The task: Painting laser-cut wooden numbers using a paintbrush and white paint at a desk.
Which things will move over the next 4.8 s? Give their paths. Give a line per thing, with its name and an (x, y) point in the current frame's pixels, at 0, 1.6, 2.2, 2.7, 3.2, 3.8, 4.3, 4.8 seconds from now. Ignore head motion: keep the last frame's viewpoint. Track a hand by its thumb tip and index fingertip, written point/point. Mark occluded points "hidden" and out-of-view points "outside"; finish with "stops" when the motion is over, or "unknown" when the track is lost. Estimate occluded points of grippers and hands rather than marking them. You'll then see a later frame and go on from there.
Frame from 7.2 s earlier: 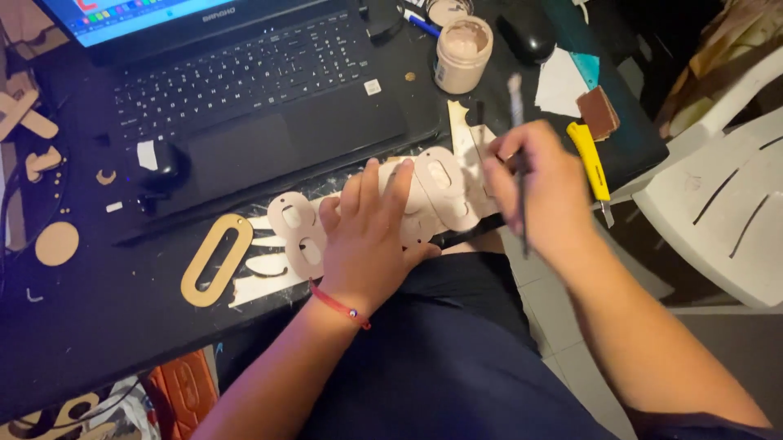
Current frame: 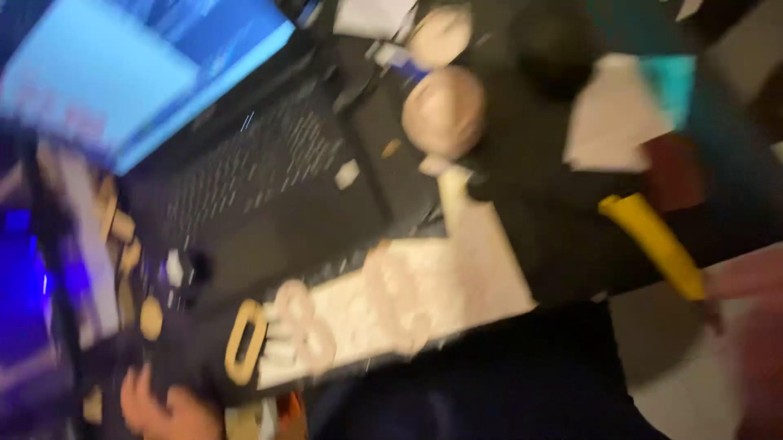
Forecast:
white painted wooden number 9: (399, 293) outside outside hidden hidden hidden hidden hidden
white painted wooden number 9: (389, 299) outside outside hidden hidden hidden hidden hidden
right hand: (620, 332)/(631, 290) outside outside (632, 359)/(635, 350) (556, 364)/(541, 367) (334, 426)/(322, 403) (287, 372)/(291, 341) (386, 348)/(376, 324)

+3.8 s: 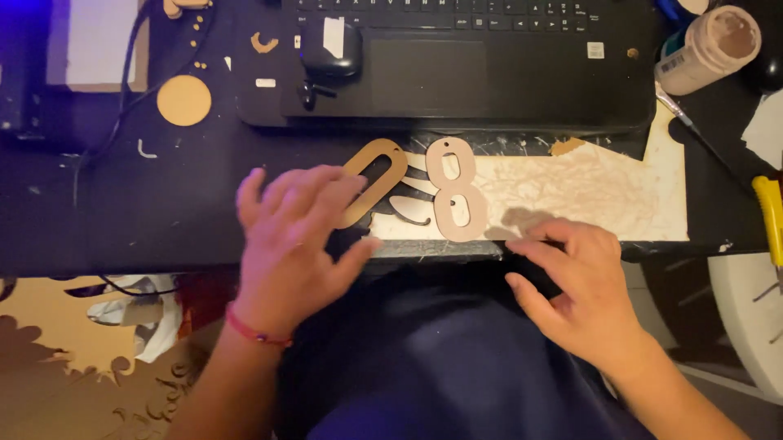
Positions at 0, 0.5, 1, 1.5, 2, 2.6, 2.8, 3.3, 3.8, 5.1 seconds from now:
wooden number 0: (369, 181) (369, 181) (368, 180) (308, 204) (338, 263) (555, 273) (572, 293) (596, 331) (601, 330) (589, 311)
black-handled paintbrush: (712, 153) (712, 153) (712, 153) (722, 159) (699, 145) outside outside outside outside (711, 419)
left hand: (381, 241)/(364, 183) (329, 222)/(320, 185) (368, 212)/(339, 151) (321, 199)/(320, 180) (300, 266)/(364, 238) (519, 269)/(591, 291) (536, 300)/(615, 323) (575, 396)/(624, 372) (575, 376)/(632, 376) (563, 343)/(606, 352)
right hand: (514, 275)/(514, 246) (454, 206)/(460, 177) (647, 201)/(651, 173) (738, 174)/(740, 155) (734, 144)/(723, 136) outside outside outside/(778, 307) outside outside/(746, 439)

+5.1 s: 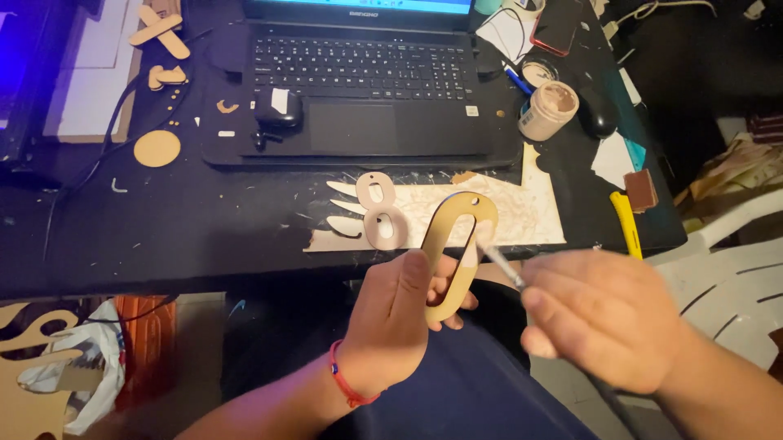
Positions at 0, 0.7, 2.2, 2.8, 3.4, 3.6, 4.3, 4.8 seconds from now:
wooden number 0: (458, 257) (458, 254) (453, 257) (455, 265) (456, 272) (462, 277) (460, 286) (459, 292)
black-handled paintbrush: (573, 348) (576, 339) (570, 365) (662, 306) (667, 296) (657, 294) (647, 281) (648, 273)
left hand: (417, 251)/(471, 283) (419, 246)/(457, 297) (412, 248)/(444, 302) (413, 256)/(443, 314) (413, 258)/(431, 323) (420, 267)/(428, 328) (421, 276)/(416, 330) (419, 274)/(413, 340)
right hand: (528, 342)/(533, 299) (533, 332)/(536, 293) (525, 371)/(527, 328) (625, 309)/(595, 270) (639, 306)/(611, 284) (590, 289)/(573, 280) (561, 269)/(540, 267) (542, 284)/(531, 273)

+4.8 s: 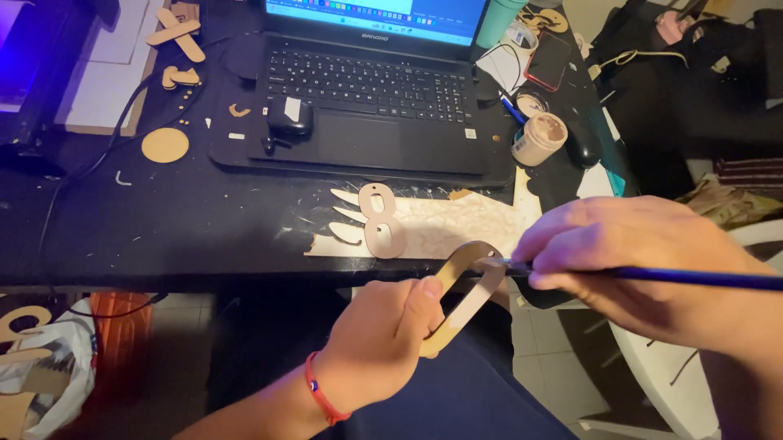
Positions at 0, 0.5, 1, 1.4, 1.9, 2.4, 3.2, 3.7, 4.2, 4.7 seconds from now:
wooden number 0: (462, 296) (454, 293) (457, 301) (453, 301) (454, 304) (459, 313) (447, 269) (446, 265) (452, 272) (455, 272)
black-handled paintbrush: (642, 275) (630, 322) (653, 260) (655, 285) (652, 264) (629, 229) (533, 336) (557, 340) (600, 226) (580, 358)
left hand: (426, 277)/(416, 341) (420, 271)/(413, 340) (425, 280)/(414, 344) (420, 277)/(418, 347) (421, 279)/(416, 350) (425, 287)/(408, 353) (425, 307)/(440, 326) (423, 303)/(440, 317) (432, 300)/(430, 329) (424, 310)/(432, 333)
right hand: (548, 284)/(538, 274) (604, 308)/(562, 308) (583, 274)/(572, 260) (628, 294)/(610, 292) (606, 283)/(607, 283) (544, 269)/(540, 250) (515, 340)/(502, 311) (522, 340)/(514, 320) (566, 236)/(560, 232) (523, 359)/(521, 336)

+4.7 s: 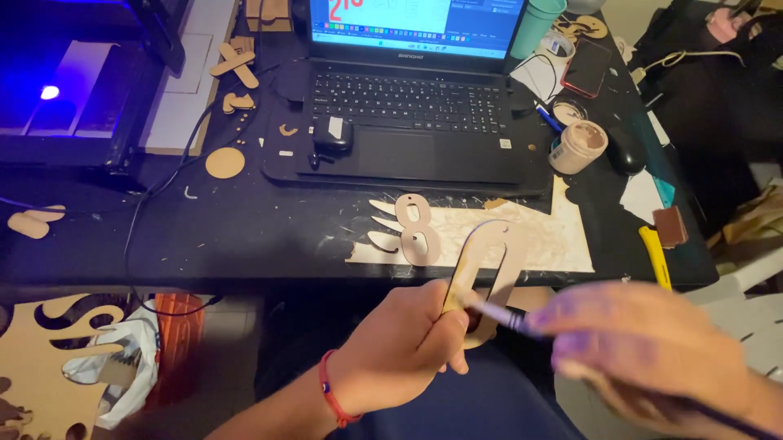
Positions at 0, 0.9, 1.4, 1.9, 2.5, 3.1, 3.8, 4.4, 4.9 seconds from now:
wooden number 0: (486, 280) (477, 283) (471, 276) (478, 286) (475, 280) (469, 271) (369, 235) (309, 229) (361, 208)
black-handled paintbrush: (612, 364) (625, 326) (566, 384) (626, 328) (618, 311) (709, 221) (660, 92) (625, 106) (732, 118)
left hand: (457, 316)/(464, 339) (447, 317)/(456, 345) (442, 315)/(438, 340) (447, 315)/(463, 333) (444, 316)/(447, 336) (452, 302)/(466, 318) (380, 257)/(375, 267) (317, 262)/(329, 260) (359, 244)/(364, 238)
right hand: (554, 365)/(552, 342) (559, 314)/(552, 292) (533, 386)/(523, 363) (583, 341)/(574, 297) (553, 309)/(552, 289) (745, 248)/(697, 222) (628, 107)/(630, 113) (601, 118)/(613, 126) (737, 101)/(732, 115)

